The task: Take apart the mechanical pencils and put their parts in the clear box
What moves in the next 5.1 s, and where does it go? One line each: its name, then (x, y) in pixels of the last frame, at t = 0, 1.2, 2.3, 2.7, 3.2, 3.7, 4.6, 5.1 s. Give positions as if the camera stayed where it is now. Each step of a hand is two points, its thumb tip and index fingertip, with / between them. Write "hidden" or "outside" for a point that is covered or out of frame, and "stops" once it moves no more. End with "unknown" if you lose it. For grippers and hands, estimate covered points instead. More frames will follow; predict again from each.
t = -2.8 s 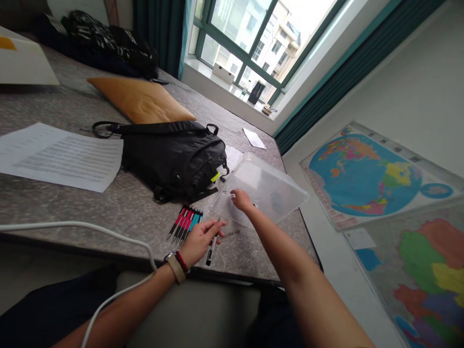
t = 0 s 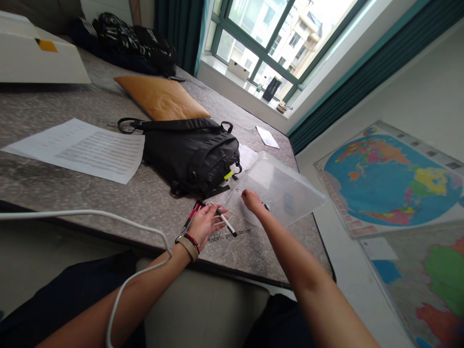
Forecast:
white mechanical pencil with black grip: (228, 223) (231, 228) (233, 233) (234, 237) (235, 239) (240, 245) (225, 237) (214, 225)
left hand: (217, 205)/(221, 207) (221, 213)/(220, 212) (227, 221)/(226, 219) (227, 222)/(227, 221) (229, 225)/(227, 223) (234, 239)/(232, 236) (221, 289)/(209, 289) (218, 295)/(208, 287)
right hand: (244, 196)/(242, 196) (243, 238)/(242, 239) (245, 246)/(242, 253) (249, 248)/(243, 261) (248, 248)/(240, 259) (256, 248)/(252, 266) (231, 226)/(233, 217) (216, 215)/(218, 213)

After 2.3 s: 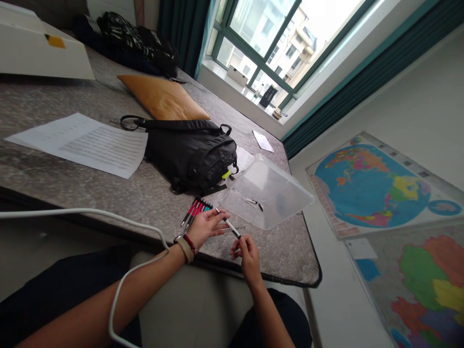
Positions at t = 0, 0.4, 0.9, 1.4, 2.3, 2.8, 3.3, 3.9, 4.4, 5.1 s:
white mechanical pencil with black grip: (231, 226) (232, 229) (232, 231) (237, 237) (222, 231) (211, 221) stops
thin white pencil inner tube: hidden hidden hidden hidden hidden hidden hidden hidden (251, 202) (249, 220)
left hand: (226, 214)/(225, 213) (226, 216)/(225, 215) (228, 218)/(226, 217) (233, 230)/(230, 228) (217, 278)/(206, 279) (215, 284)/(205, 277) (213, 284)/(205, 276) (231, 263)/(223, 266) (235, 259)/(229, 260) (229, 256)/(223, 260)
right hand: (242, 238)/(238, 245) (245, 240)/(239, 252) (244, 240)/(237, 250) (251, 240)/(248, 257) (228, 221)/(230, 213) (214, 212)/(215, 209) (213, 217)/(215, 221) (223, 216)/(222, 221) (254, 205)/(252, 203) (248, 219)/(245, 221)

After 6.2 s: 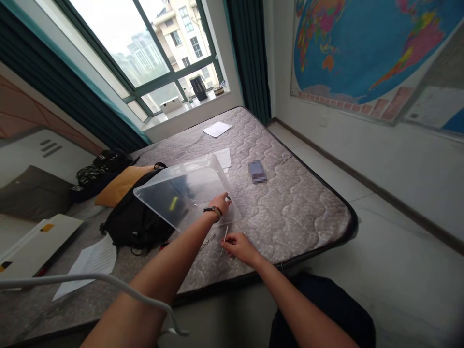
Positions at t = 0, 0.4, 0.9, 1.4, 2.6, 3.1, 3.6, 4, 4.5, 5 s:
black pencil grip section: (228, 199) hidden hidden hidden hidden hidden (214, 252) (212, 251) (210, 242) (213, 242)
left hand: (230, 202)/(229, 200) (229, 203)/(226, 205) (224, 203)/(225, 201) (225, 205)/(229, 203) (218, 203)/(219, 201) (219, 207)/(218, 207) (217, 250)/(218, 252) (218, 250)/(220, 252) (215, 241)/(213, 231) (220, 247)/(218, 234)
right hand: (220, 243)/(222, 247) (220, 239)/(221, 244) (218, 241)/(225, 249) (219, 242)/(226, 251) (218, 242)/(223, 252) (221, 238)/(224, 247) (225, 236)/(226, 238) (215, 247)/(219, 251) (223, 235)/(225, 239) (223, 234)/(224, 237)

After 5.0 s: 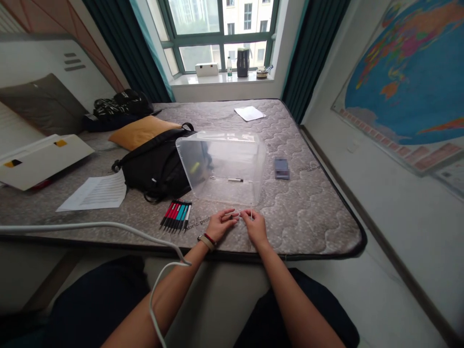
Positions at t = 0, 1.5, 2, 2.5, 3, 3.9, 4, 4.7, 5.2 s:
thin white pencil inner tube: (252, 214) (251, 210) (247, 212) (245, 213) (239, 217) (232, 216) (233, 215) (240, 202) (240, 202)
black pencil grip section: (229, 216) (230, 215) (230, 217) (232, 219) (232, 219) hidden hidden (238, 208) (240, 207)
left hand: (238, 222)/(235, 210) (239, 221)/(237, 211) (239, 222)/(237, 210) (242, 226)/(239, 210) (241, 225)/(238, 209) (234, 217)/(234, 208) (236, 219)/(235, 207) (220, 182)/(222, 179) (237, 184)/(236, 185)
right hand: (243, 212)/(241, 215) (248, 210)/(248, 201) (245, 210)/(239, 211) (244, 210)/(239, 215) (240, 214)/(237, 216) (232, 223)/(229, 220) (232, 222)/(229, 221) (238, 212)/(237, 210) (239, 211)/(238, 210)

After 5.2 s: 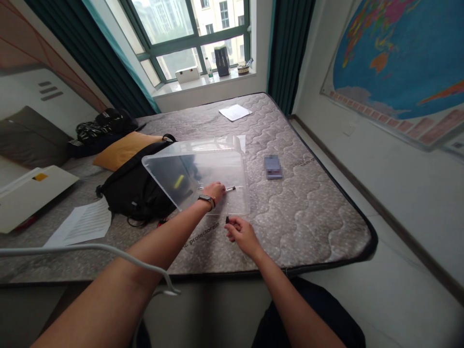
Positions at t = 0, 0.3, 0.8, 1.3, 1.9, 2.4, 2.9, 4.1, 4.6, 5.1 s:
white pencil barrel with black end: (228, 189) (225, 187) (215, 200) (206, 227) (200, 233) stops
thin white pencil inner tube: (228, 215) (227, 213) (224, 216) (225, 217) (222, 223) stops
left hand: (225, 192)/(225, 193) (226, 191)/(224, 193) (217, 201)/(220, 204) (211, 227)/(206, 230) (201, 219)/(197, 224) (203, 193)/(203, 192) (203, 191)/(204, 192) (224, 193)/(225, 193) (240, 186)/(239, 187) (239, 195)/(237, 190)

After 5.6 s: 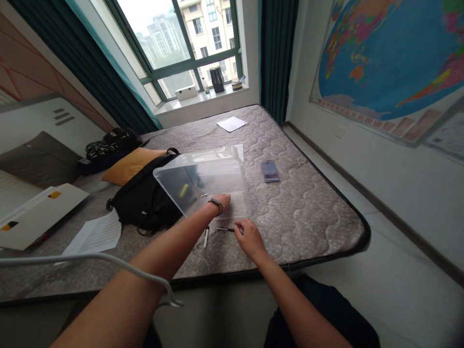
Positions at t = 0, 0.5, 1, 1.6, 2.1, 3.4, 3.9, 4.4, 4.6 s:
white pencil barrel with black end: (207, 237) (207, 237) hidden hidden hidden (206, 239) (209, 236) (217, 240) (218, 240)
left hand: (228, 203)/(229, 204) (237, 208)/(237, 210) (232, 225)/(231, 227) (230, 228)/(229, 220) (228, 230)/(228, 224) (210, 235)/(216, 227) (211, 240)/(213, 240) (223, 243)/(223, 240) (223, 243)/(222, 240)
right hand: (237, 227)/(234, 225) (240, 220)/(241, 212) (233, 226)/(228, 225) (234, 226)/(229, 225) (231, 229)/(227, 226) (230, 229)/(230, 232) (233, 229)/(233, 229) (228, 239)/(226, 238) (229, 239)/(227, 239)

